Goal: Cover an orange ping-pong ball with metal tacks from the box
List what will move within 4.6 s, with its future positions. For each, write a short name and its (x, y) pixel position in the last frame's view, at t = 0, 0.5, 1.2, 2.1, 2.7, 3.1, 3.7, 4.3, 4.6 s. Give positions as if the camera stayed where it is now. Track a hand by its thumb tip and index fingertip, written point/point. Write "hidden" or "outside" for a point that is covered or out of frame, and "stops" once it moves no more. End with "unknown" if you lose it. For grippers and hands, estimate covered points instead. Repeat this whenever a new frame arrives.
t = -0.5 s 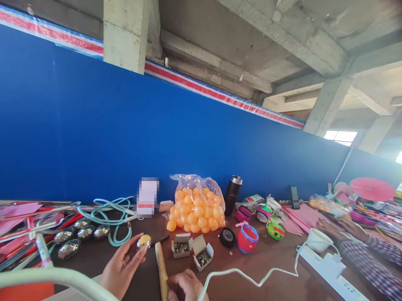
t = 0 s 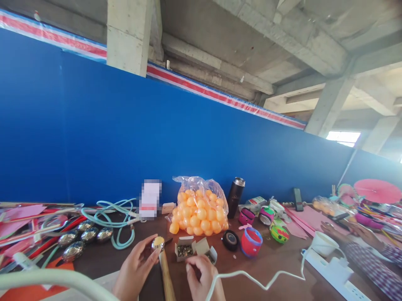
orange ping-pong ball partly covered with tacks: (158, 244) (159, 241) (160, 240) (159, 239) (163, 247) (163, 248) stops
small metal tack: hidden hidden (182, 240) (175, 237) (170, 244) (169, 245) (169, 246) stops
left hand: (160, 248)/(158, 237) (159, 246)/(157, 233) (160, 245)/(159, 231) (157, 241)/(160, 230) (164, 251)/(167, 233) (164, 252)/(168, 234) (166, 254)/(169, 235) stops
right hand: (192, 265)/(186, 265) (193, 245)/(188, 250) (187, 240)/(184, 244) (177, 236)/(176, 243) (174, 241)/(174, 246) (171, 245)/(174, 248) (171, 243)/(174, 252) stops

